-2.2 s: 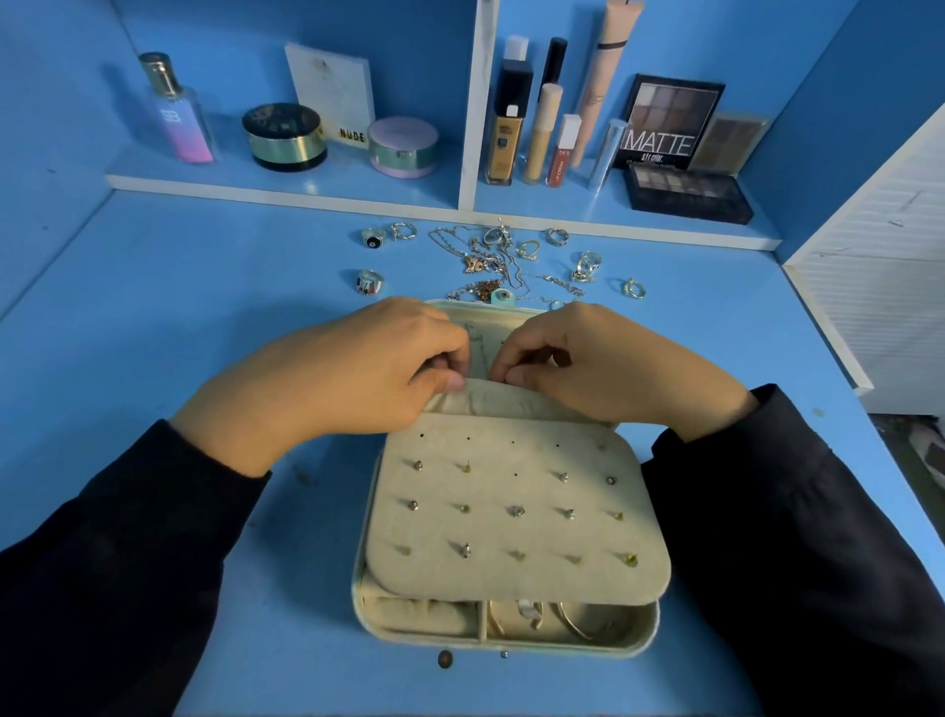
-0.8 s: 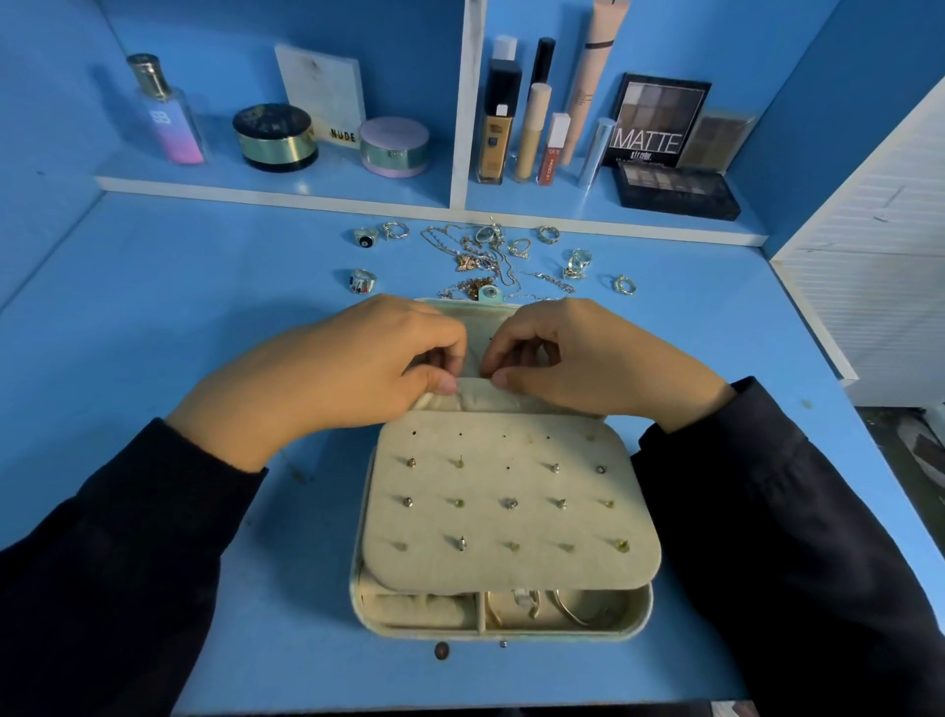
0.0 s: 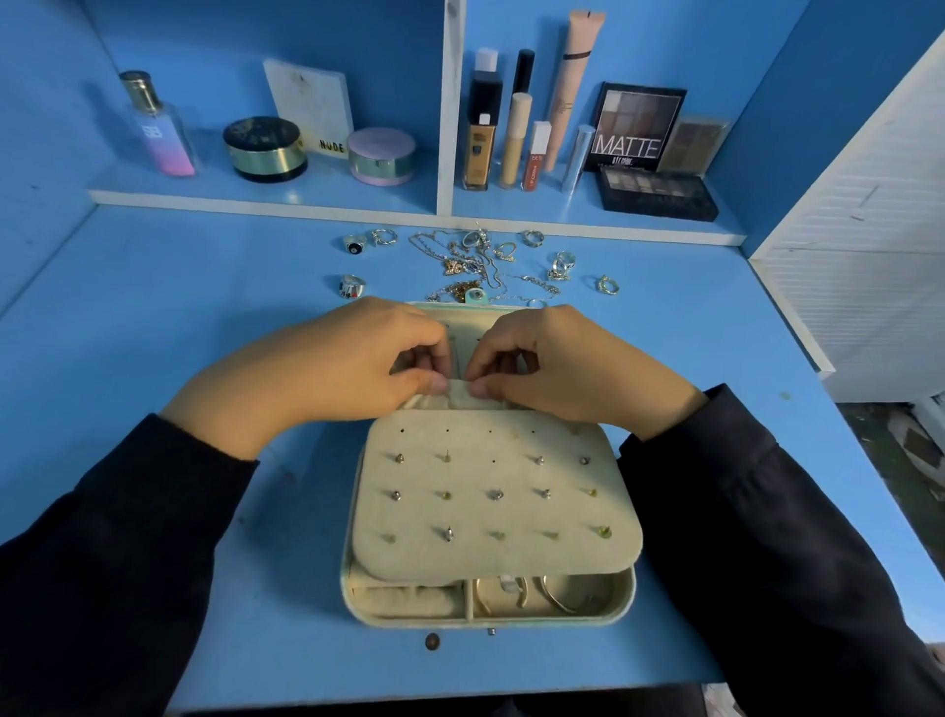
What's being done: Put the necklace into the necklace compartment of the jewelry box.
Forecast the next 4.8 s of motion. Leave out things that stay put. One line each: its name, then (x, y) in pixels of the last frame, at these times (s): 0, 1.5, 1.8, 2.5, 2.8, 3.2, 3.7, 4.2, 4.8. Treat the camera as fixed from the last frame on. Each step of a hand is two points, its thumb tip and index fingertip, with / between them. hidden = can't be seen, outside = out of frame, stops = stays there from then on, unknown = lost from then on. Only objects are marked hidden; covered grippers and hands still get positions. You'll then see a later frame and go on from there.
thin silver pendant necklace: (534, 281) (543, 282) (542, 280) (522, 221) (524, 188) (519, 156) (483, 145) (445, 77) (395, 263)
left hand: (447, 386)/(448, 383) (515, 288)/(514, 290) (511, 270)/(512, 276) (500, 189)/(509, 200) (461, 152)/(473, 167) (430, 127)/(443, 139) (402, 133)/(410, 125) (341, 82)/(351, 75) (316, 99)/(324, 89)
right hand: (474, 387)/(468, 382) (579, 291)/(575, 293) (574, 284)/(565, 284) (544, 236)/(544, 244) (569, 230)/(567, 237) (576, 180)/(571, 189) (579, 156)/(572, 156) (571, 28)/(564, 29) (523, 52)/(516, 32)

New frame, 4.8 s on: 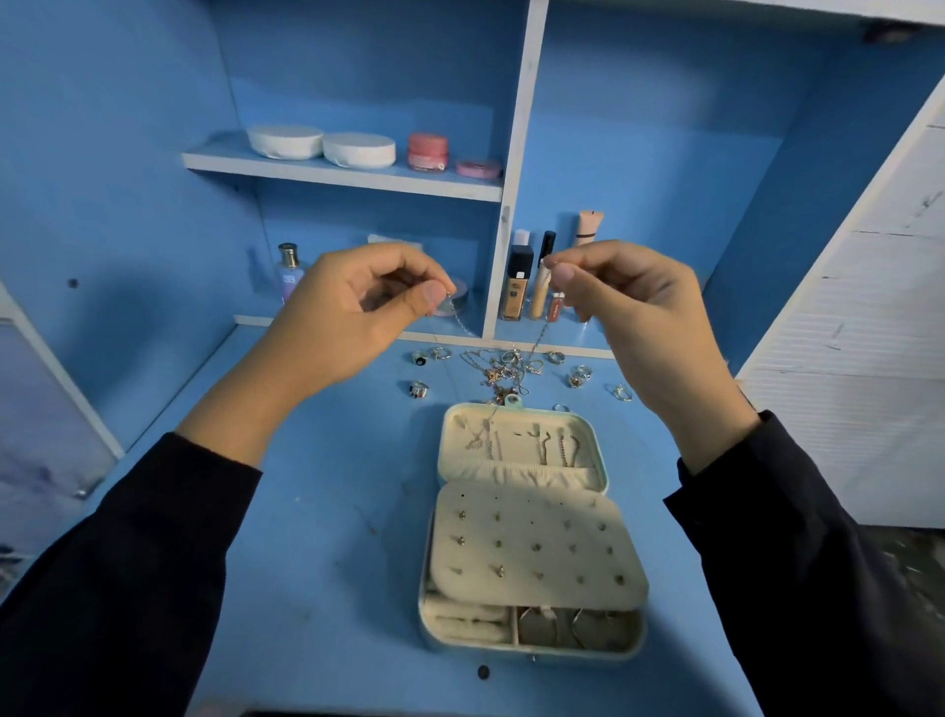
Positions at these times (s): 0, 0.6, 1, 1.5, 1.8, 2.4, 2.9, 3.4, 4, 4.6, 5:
thin silver pendant necklace: (487, 377) (475, 429) (473, 438) (473, 440) (478, 445) (464, 441) (467, 442) (472, 452) (481, 451) stops
left hand: (445, 290)/(454, 289) (446, 378)/(454, 383) (449, 389)/(455, 393) (452, 417)/(458, 421) (470, 426)/(476, 425) (436, 446)/(434, 445) (436, 435)/(437, 440) (467, 440)/(469, 440) (469, 450)/(471, 451) (475, 447)/(470, 452) (477, 441)/(471, 453)
right hand: (556, 270)/(552, 263) (496, 376)/(492, 379) (488, 389)/(486, 389) (490, 414)/(483, 413) (500, 428)/(489, 423) (491, 468)/(489, 460) (504, 433)/(503, 437) (473, 469)/(473, 460) (486, 464)/(488, 457) (492, 442)/(485, 445) (506, 449)/(495, 448)

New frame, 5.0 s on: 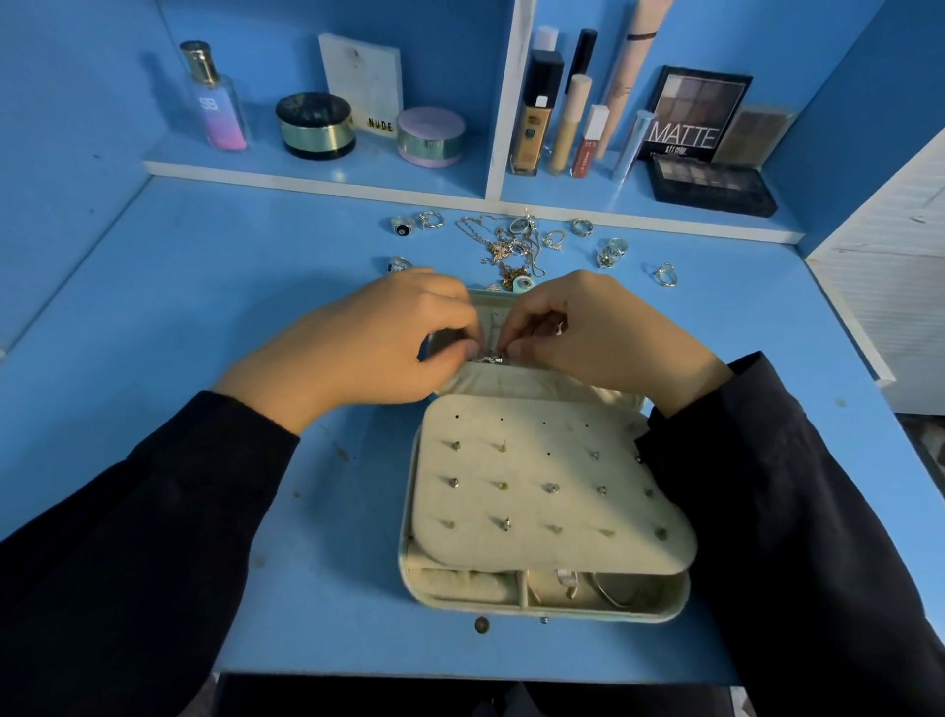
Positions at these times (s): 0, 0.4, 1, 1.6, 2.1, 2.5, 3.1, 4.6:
thin silver pendant necklace: (489, 356) (483, 360) (478, 348) (489, 347) (493, 351) (496, 350) hidden (468, 351)
left hand: (478, 340)/(469, 353) (471, 365)/(466, 362) (471, 352)/(464, 358) (474, 355)/(463, 357) (485, 358)/(484, 356) (487, 349)/(486, 355) (497, 343)/(502, 345) (512, 249)/(528, 238)
right hand: (514, 349)/(501, 349) (503, 355)/(482, 358) (512, 348)/(481, 356) (518, 353)/(496, 365) (520, 357)/(507, 358) (519, 367)/(506, 365) (552, 352)/(539, 341) (566, 243)/(555, 239)

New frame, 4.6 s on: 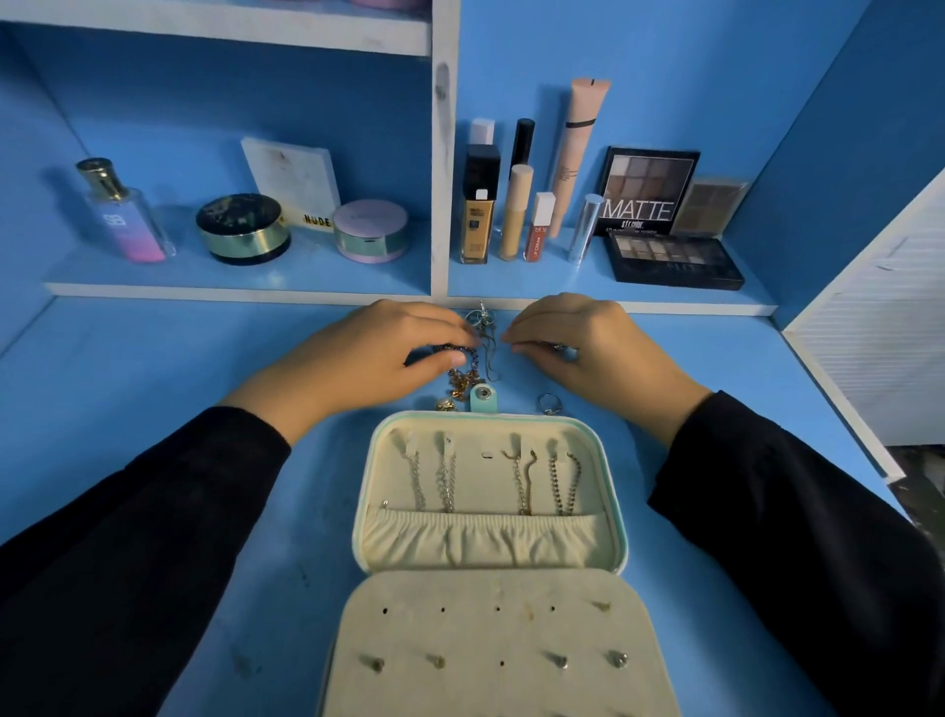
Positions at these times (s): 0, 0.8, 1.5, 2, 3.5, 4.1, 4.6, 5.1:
smooth gold chain necklace: (489, 349) (488, 351) (500, 302) (500, 292) (471, 304) (465, 317) (465, 315) (460, 304)
thin silver ring: hidden hidden hidden (515, 357) (527, 319) (523, 316) (521, 362) (518, 372)
left hand: (461, 353)/(480, 337) (478, 353)/(483, 343) (472, 300)/(477, 300) (470, 283)/(481, 284) (459, 269)/(465, 272) (457, 277)/(463, 282) (468, 269)/(474, 271) (470, 258)/(473, 260)
right hand: (521, 342)/(509, 337) (512, 340)/(506, 345) (528, 285)/(525, 293) (526, 316)/(523, 318) (533, 313)/(543, 322) (523, 311)/(539, 321) (528, 352)/(514, 350) (482, 314)/(484, 310)

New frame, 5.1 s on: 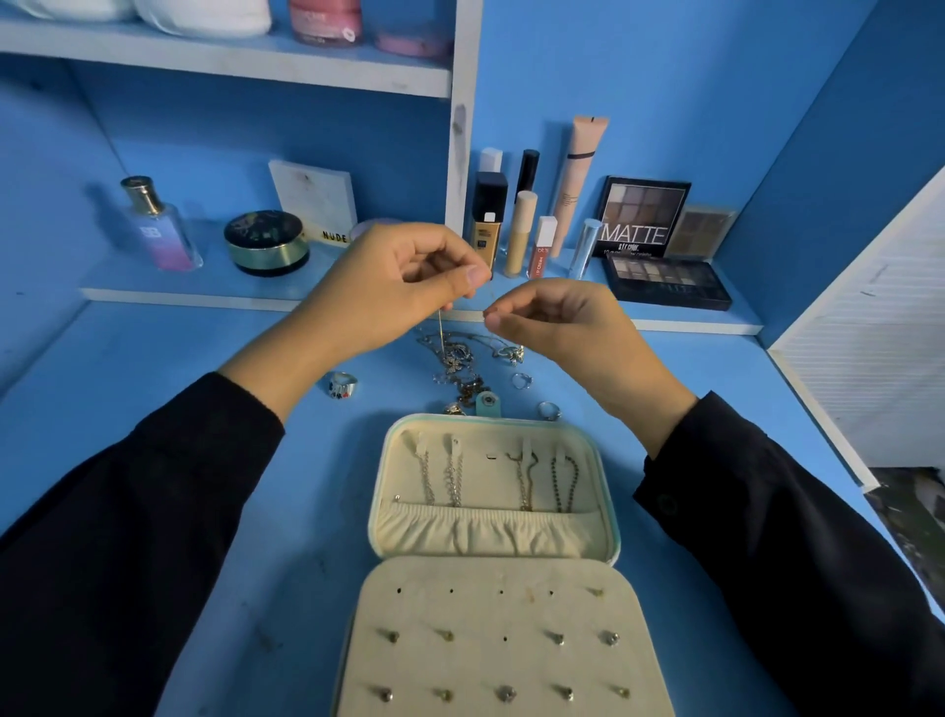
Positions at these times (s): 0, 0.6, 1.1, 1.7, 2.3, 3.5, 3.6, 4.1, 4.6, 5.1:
smooth gold chain necklace: (470, 316) (494, 373) (462, 468) (458, 477) (454, 479) (465, 475) (460, 475) (458, 481) stops
left hand: (480, 275)/(483, 277) (457, 328)/(466, 320) (430, 435)/(423, 439) (433, 433)/(439, 440) (425, 435)/(433, 442) (438, 484)/(447, 488) (435, 473)/(443, 478) (438, 506)/(441, 513) (437, 501)/(440, 505) (444, 515)/(444, 513)
right hand: (489, 326)/(491, 322) (553, 352)/(551, 345) (497, 446)/(497, 451) (501, 433)/(494, 435) (498, 448)/(491, 453) (486, 465)/(484, 467) (481, 479)/(473, 482) (486, 488)/(467, 499) (489, 490)/(468, 499) (483, 506)/(465, 514)

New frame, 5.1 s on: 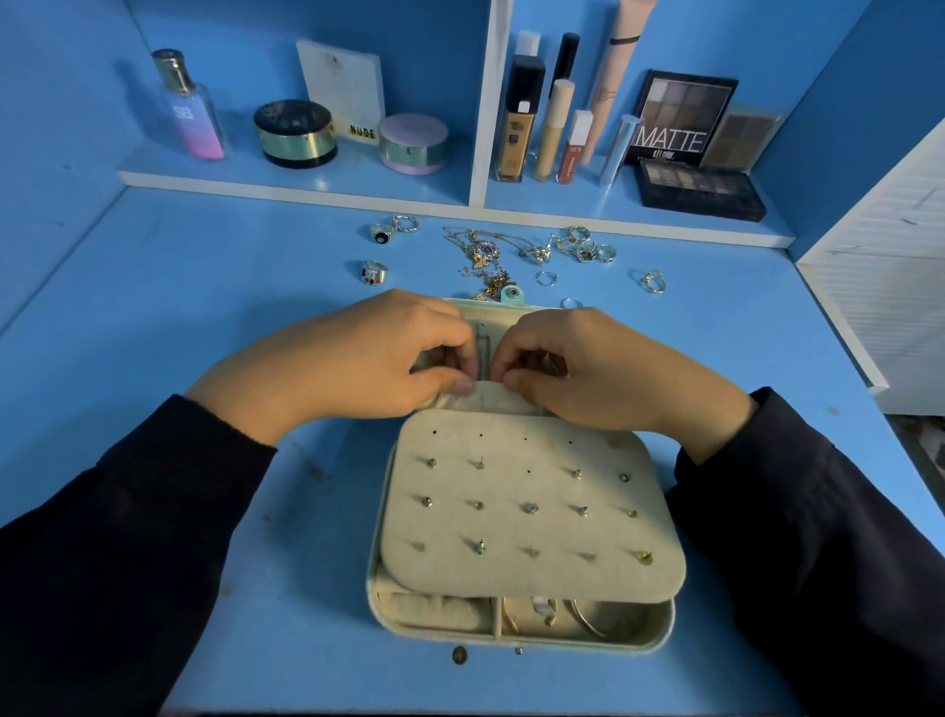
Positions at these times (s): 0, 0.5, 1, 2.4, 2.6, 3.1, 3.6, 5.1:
fine chain necklace with charm: (503, 242) (503, 242) (503, 242) (519, 247) (519, 246) (526, 220) (513, 206) (518, 169)
left hand: (473, 383)/(473, 382) (472, 377)/(472, 378) (481, 272)/(496, 258) (507, 240)/(510, 240) (507, 242)/(510, 241) (507, 229)/(507, 230) (513, 174)/(515, 177) (459, 48)/(467, 49)
right hand: (509, 377)/(492, 383) (504, 385)/(499, 380) (563, 277)/(555, 249) (541, 241)/(534, 242) (543, 243)/(538, 247) (550, 209)/(544, 212) (518, 220)/(522, 212) (623, 128)/(613, 131)

